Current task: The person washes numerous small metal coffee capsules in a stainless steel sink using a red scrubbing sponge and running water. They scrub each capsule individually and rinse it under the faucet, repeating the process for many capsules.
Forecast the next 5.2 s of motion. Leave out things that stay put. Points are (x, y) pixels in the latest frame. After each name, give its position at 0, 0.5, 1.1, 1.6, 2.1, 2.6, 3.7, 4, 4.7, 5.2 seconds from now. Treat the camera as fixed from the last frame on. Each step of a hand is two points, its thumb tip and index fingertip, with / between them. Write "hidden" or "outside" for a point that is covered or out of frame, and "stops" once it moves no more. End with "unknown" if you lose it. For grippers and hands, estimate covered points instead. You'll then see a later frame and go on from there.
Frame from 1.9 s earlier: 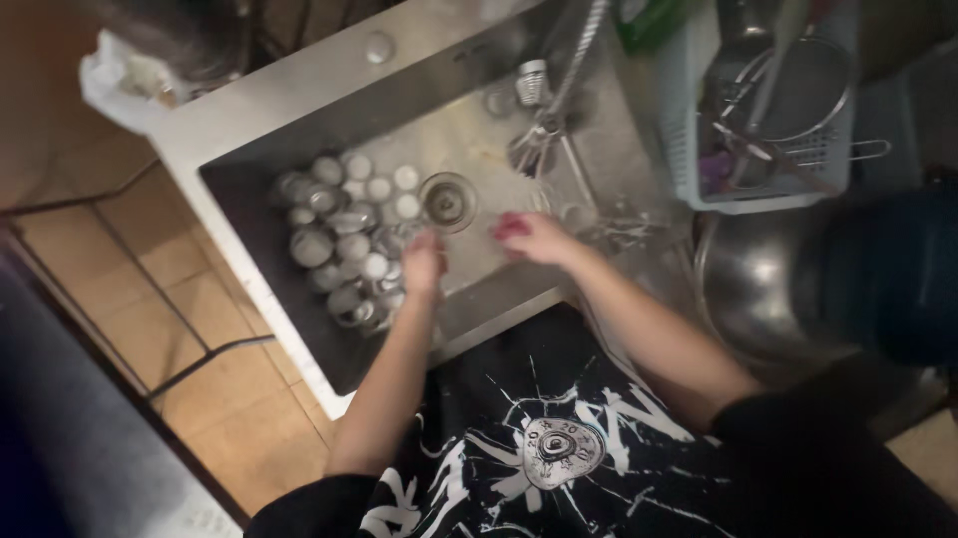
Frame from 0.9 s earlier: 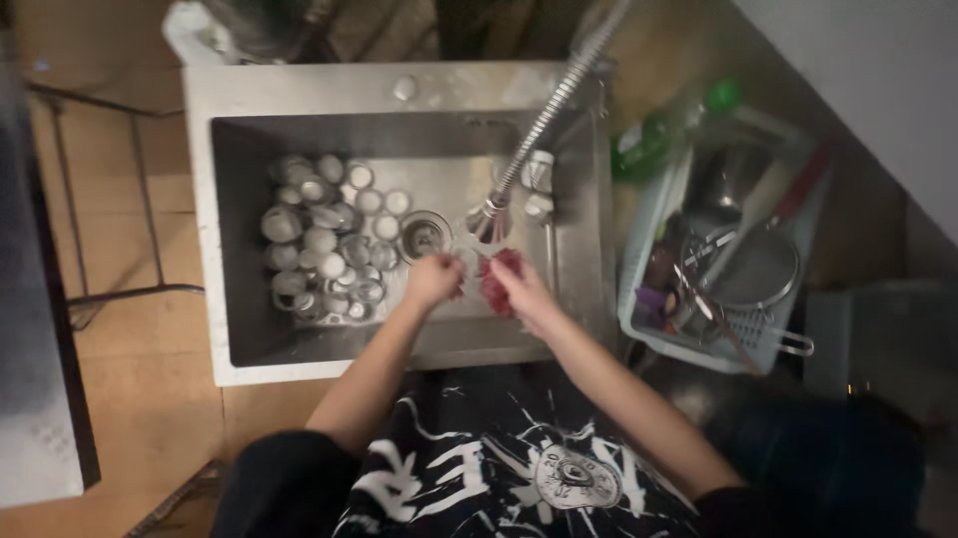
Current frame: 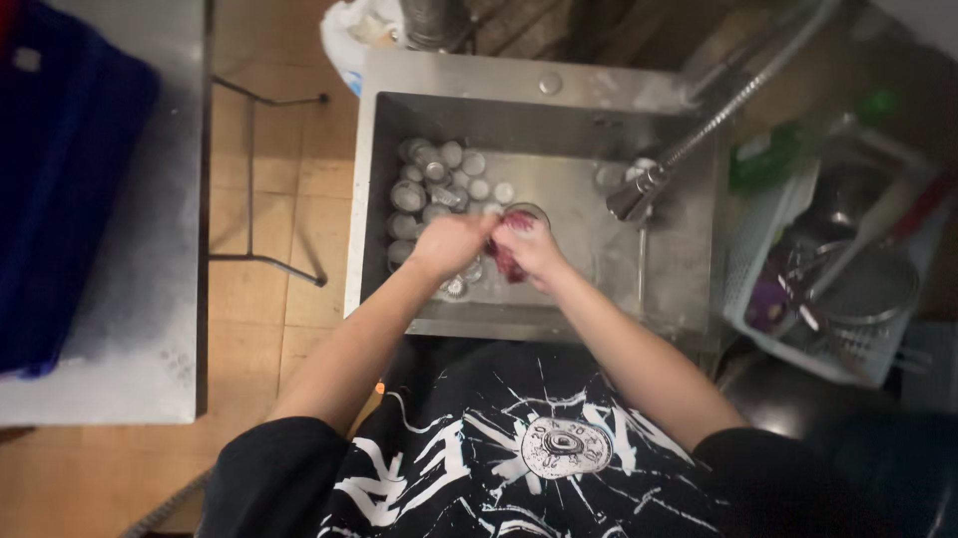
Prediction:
red mesh scrubber: (510, 247) (560, 248) (665, 300) (683, 311) (688, 298) (673, 288) (533, 256) (535, 253) (550, 257) (694, 313)
small fluted metal cup: (490, 217) (460, 187) hidden hidden hidden hidden hidden hidden hidden hidden
small fluted metal cup: hidden hidden hidden hidden hidden (626, 219) (520, 243) (517, 246) (472, 199) (479, 184)
left hand: (492, 242)/(498, 227) (456, 210)/(439, 171) (629, 215)/(616, 195) (620, 276)/(616, 261) (636, 270)/(624, 248) (639, 241)/(618, 219) (500, 220)/(519, 233) (484, 219)/(506, 233) (417, 232)/(445, 212) (601, 307)/(605, 295)
right hand: (495, 230)/(495, 232) (546, 228)/(546, 234) (661, 284)/(658, 288) (676, 296)/(671, 298) (686, 279)/(679, 280) (672, 269)/(664, 271) (548, 233)/(539, 226) (549, 228)/(539, 223) (545, 261)/(541, 257) (685, 307)/(679, 306)

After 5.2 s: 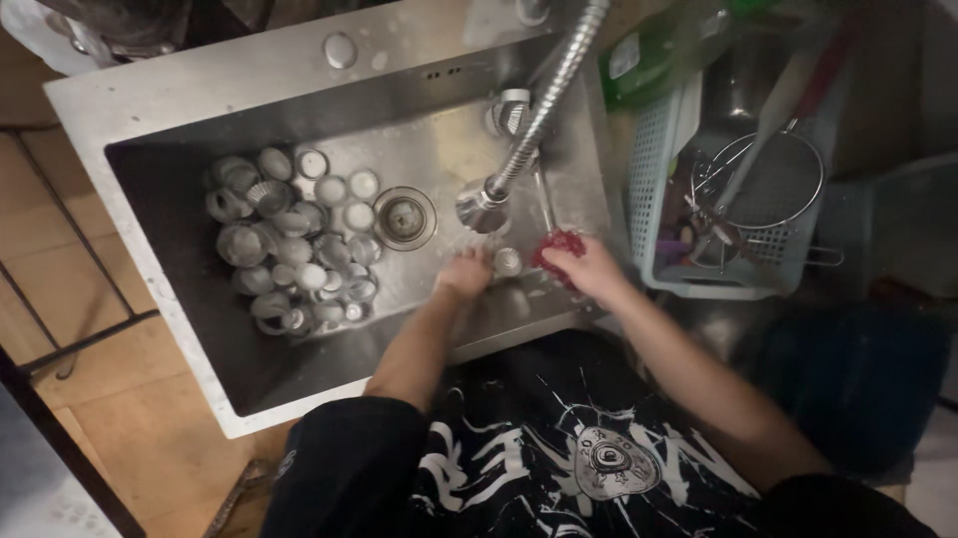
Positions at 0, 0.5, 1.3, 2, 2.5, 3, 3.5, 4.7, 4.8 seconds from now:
red mesh scrubber: (558, 254) (552, 252) (403, 234) (395, 256) (364, 250) (552, 255) (586, 261) (375, 217) (379, 216)
small fluted metal cup: (476, 257) (446, 241) (411, 251) (367, 265) (313, 236) hidden hidden hidden hidden
left hand: (483, 265)/(483, 249) (464, 260)/(462, 260) (377, 219)/(409, 219) (368, 241)/(384, 245) (329, 218)/(343, 193) (488, 244)/(473, 224) (517, 226)/(510, 212) (377, 240)/(365, 212) (365, 236)/(354, 209)
right hand: (548, 252)/(544, 251) (542, 249)/(539, 248) (399, 250)/(398, 240) (385, 250)/(386, 248) (367, 259)/(362, 239) (556, 236)/(548, 227) (595, 242)/(588, 237) (373, 226)/(363, 213) (367, 224)/(357, 219)

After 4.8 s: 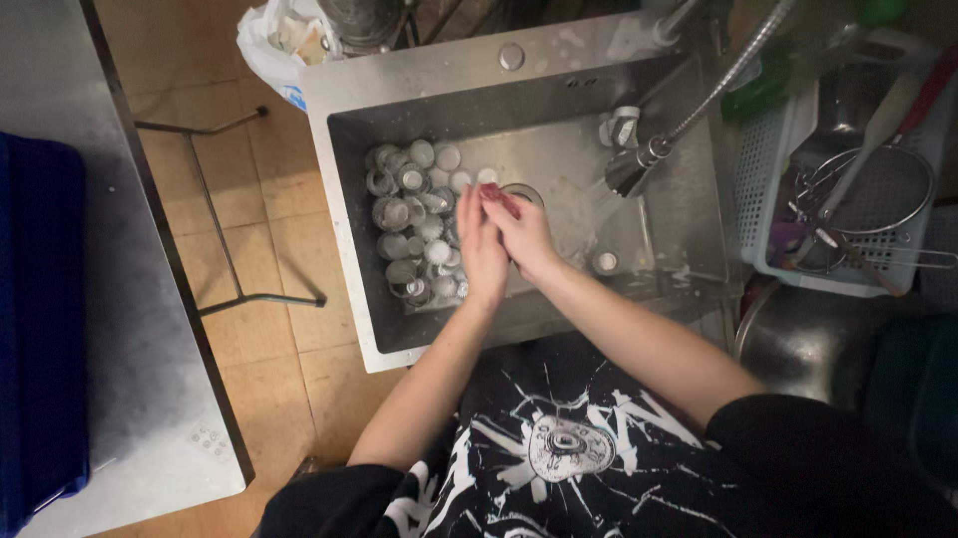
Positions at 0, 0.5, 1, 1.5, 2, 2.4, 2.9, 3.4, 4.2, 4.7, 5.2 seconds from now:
red mesh scrubber: (498, 200) (506, 248) (657, 258) (670, 279) (666, 273) (650, 275) (629, 281) (538, 272) (487, 255) (505, 240) (526, 280)
small fluted metal cup: (605, 262) (605, 262) (587, 255) (570, 249) (564, 233) (548, 237) (576, 249) (500, 274) (470, 256) (492, 259) hidden
left hand: (486, 215)/(479, 190) (361, 251)/(385, 230) (609, 293)/(612, 267) (599, 256)/(581, 243) (588, 244)/(565, 223) (540, 207)/(548, 218) (582, 231)/(578, 222) (498, 240)/(489, 253) (456, 221)/(471, 230) (479, 237)/(484, 219) (406, 242)/(432, 229)
right hand: (488, 205)/(477, 200) (502, 258)/(500, 256) (655, 271)/(668, 241) (669, 285)/(668, 260) (663, 277)/(663, 255) (648, 280)/(647, 260) (628, 285)/(613, 262) (543, 261)/(536, 254) (491, 261)/(491, 262) (491, 231)/(489, 222) (522, 242)/(513, 259)

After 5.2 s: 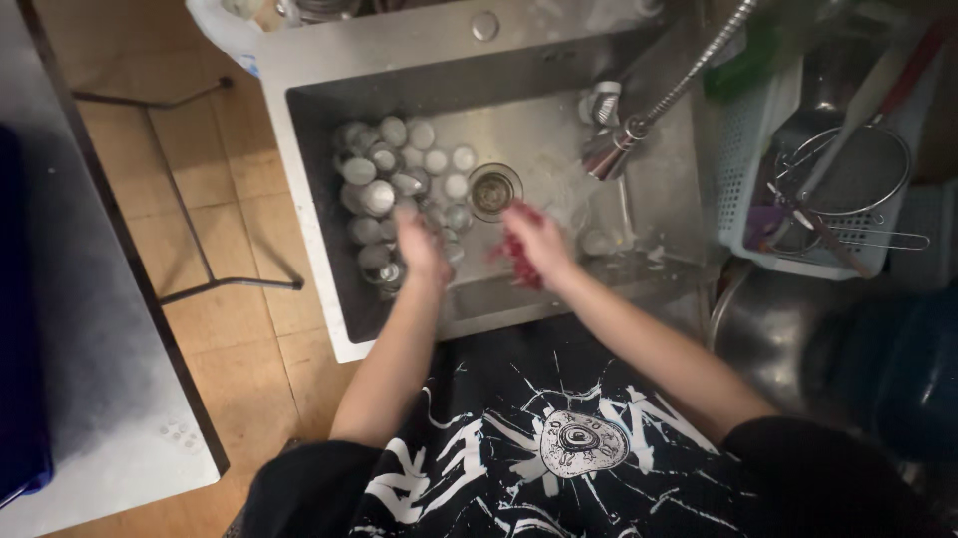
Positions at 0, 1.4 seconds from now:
red mesh scrubber: (519, 250) (651, 269)
left hand: (395, 212)/(422, 200) (555, 267)/(551, 255)
right hand: (515, 210)/(506, 228) (646, 256)/(640, 248)

